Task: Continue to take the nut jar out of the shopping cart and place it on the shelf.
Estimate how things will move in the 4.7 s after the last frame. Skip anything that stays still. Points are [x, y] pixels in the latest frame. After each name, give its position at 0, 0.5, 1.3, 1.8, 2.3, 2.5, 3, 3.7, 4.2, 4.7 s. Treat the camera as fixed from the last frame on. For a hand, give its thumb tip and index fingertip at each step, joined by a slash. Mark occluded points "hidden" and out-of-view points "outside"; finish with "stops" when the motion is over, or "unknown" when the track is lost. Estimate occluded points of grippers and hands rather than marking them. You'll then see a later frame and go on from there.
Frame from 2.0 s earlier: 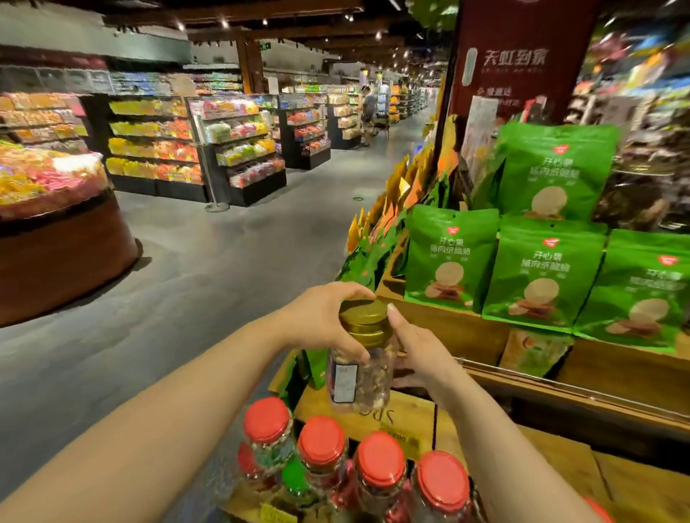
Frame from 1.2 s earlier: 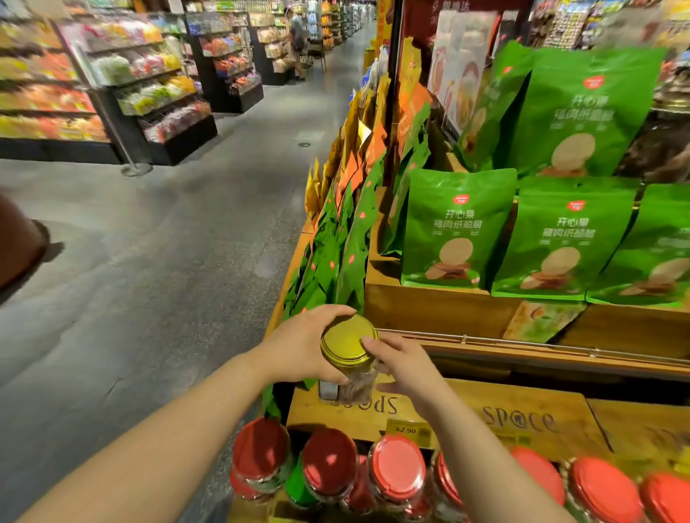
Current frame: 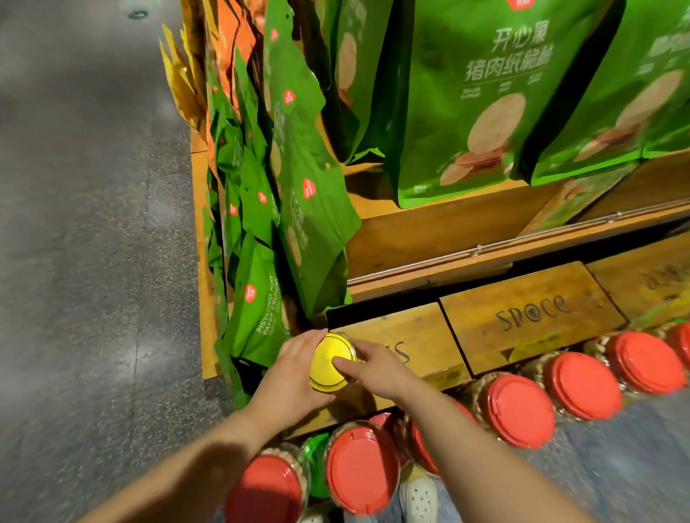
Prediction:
left hand: [335, 399]/[323, 330] [332, 393]/[321, 327] [329, 401]/[319, 322] [395, 478]/[406, 356] outside outside unknown
right hand: [330, 362]/[333, 341] [327, 358]/[336, 337] [341, 362]/[365, 342] [424, 456]/[450, 383] outside outside unknown

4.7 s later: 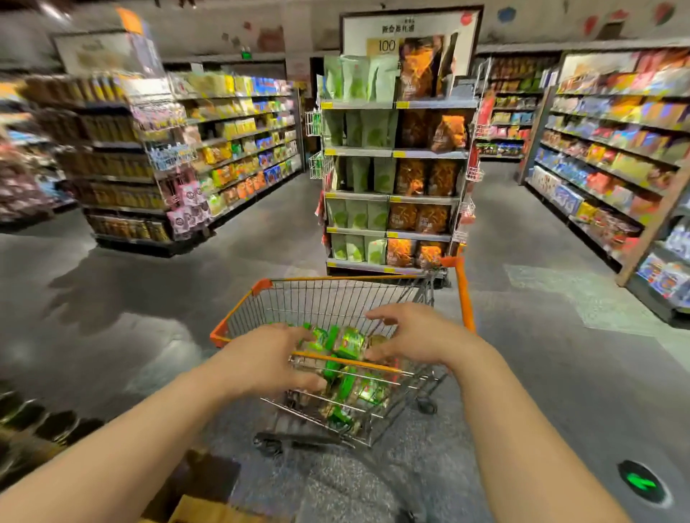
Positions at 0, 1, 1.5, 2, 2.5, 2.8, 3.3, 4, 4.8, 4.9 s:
clear nut jar with gold lid: hidden [295, 387] [295, 387] [295, 387] [295, 387] [296, 388] [298, 381] [295, 350] [269, 248] [265, 239]
left hand: [325, 382]/[315, 333] [280, 302]/[270, 289] [278, 320]/[265, 315] [288, 340]/[281, 331] [287, 365]/[283, 353] [290, 373]/[287, 363] [291, 368]/[289, 361] [294, 342]/[273, 327] [268, 247]/[247, 216] [265, 237]/[243, 202]
right hand: [363, 356]/[363, 312] [308, 299]/[310, 294] [307, 333]/[310, 329] [307, 360]/[308, 362] [307, 379]/[307, 371] [300, 384]/[305, 375] [293, 368]/[303, 372] [291, 340]/[298, 335] [273, 256]/[283, 244] [270, 246]/[281, 231]

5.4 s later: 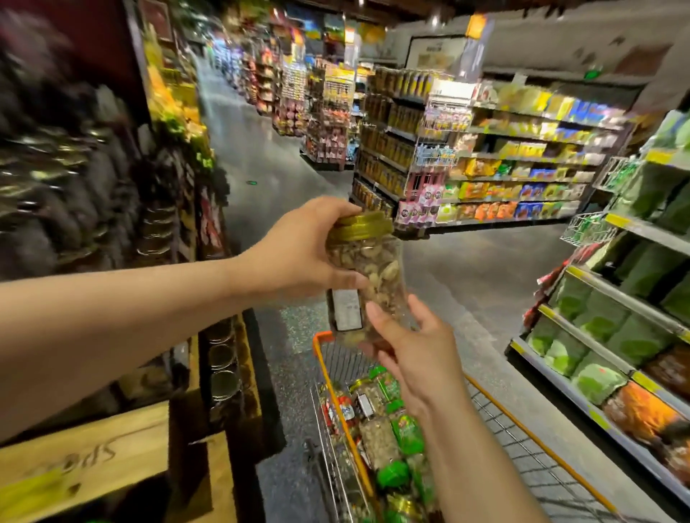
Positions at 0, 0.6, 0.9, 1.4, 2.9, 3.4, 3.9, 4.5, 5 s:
clear nut jar with gold lid: [365, 280] [72, 424] hidden hidden hidden hidden hidden hidden outside
left hand: [367, 282]/[362, 208] [37, 482]/outside unknown
right hand: [367, 307]/[392, 282] [104, 490]/[135, 396] unknown

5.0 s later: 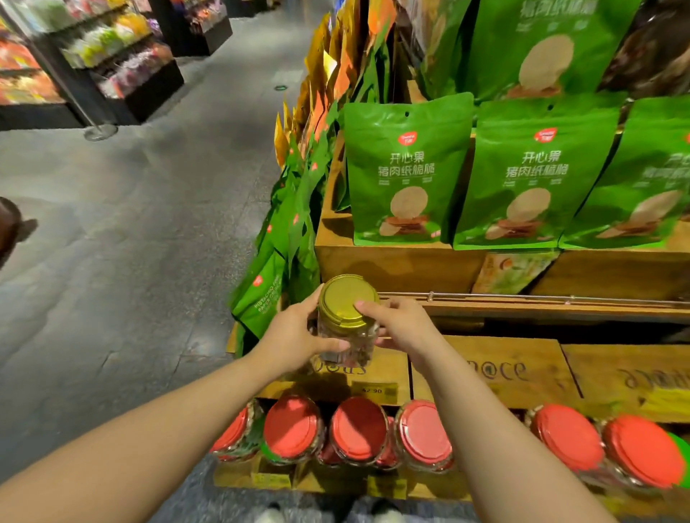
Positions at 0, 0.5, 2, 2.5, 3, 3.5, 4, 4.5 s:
clear nut jar with gold lid: [347, 319] [335, 329] [337, 344] [335, 343] [329, 340] hidden hidden hidden
left hand: [350, 346]/[329, 281] [337, 368]/[321, 334] [333, 371]/[320, 342] [332, 364]/[310, 337] [327, 367]/[328, 337] [351, 425]/[379, 356] outside unknown
right hand: [352, 300]/[369, 322] [333, 326]/[353, 331] [343, 348]/[351, 344] [341, 345]/[351, 346] [347, 348]/[369, 343] [375, 445]/[403, 400] outside unknown

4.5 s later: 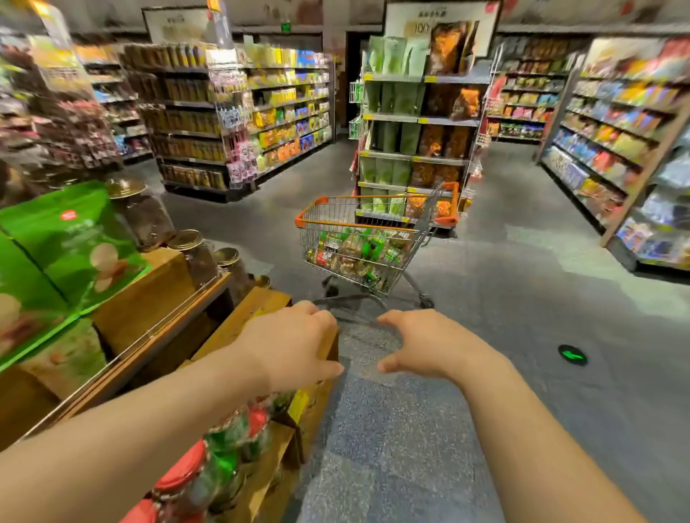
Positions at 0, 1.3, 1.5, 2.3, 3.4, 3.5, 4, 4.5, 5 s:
left hand: [350, 362]/[341, 315] [385, 222]/[382, 206] [383, 217]/[382, 203] [409, 181]/[403, 173] [394, 191]/[395, 186] [392, 196]/[395, 191] [390, 219]/[394, 216] [393, 233]/[399, 230] [393, 240]/[399, 240]
right hand: [376, 368]/[375, 313] [403, 227]/[406, 209] [403, 222]/[407, 207] [426, 184]/[424, 174] [402, 200]/[408, 197] [398, 205]/[404, 202] [393, 230]/[404, 225] [394, 244]/[402, 234] [396, 247]/[402, 233]

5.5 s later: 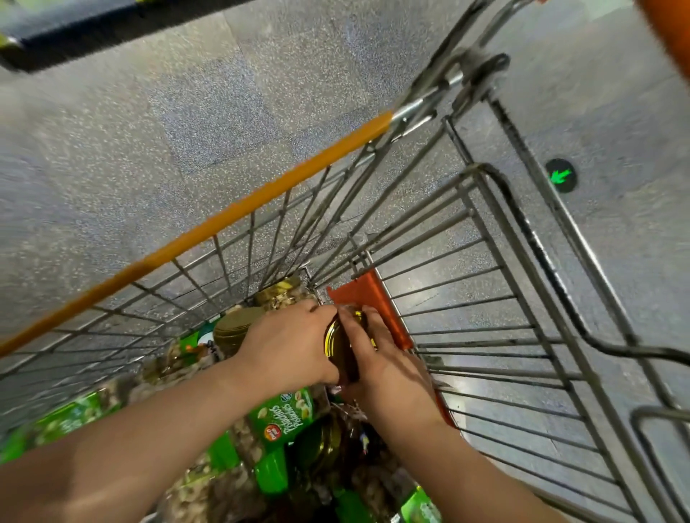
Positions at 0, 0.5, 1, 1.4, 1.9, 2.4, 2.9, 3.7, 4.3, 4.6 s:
clear nut jar with gold lid: [345, 347] [394, 355] hidden hidden hidden hidden hidden hidden hidden hidden
left hand: [342, 372]/[336, 312] [426, 436]/[388, 299] unknown
right hand: [351, 378]/[345, 303] [391, 454]/[395, 302] unknown

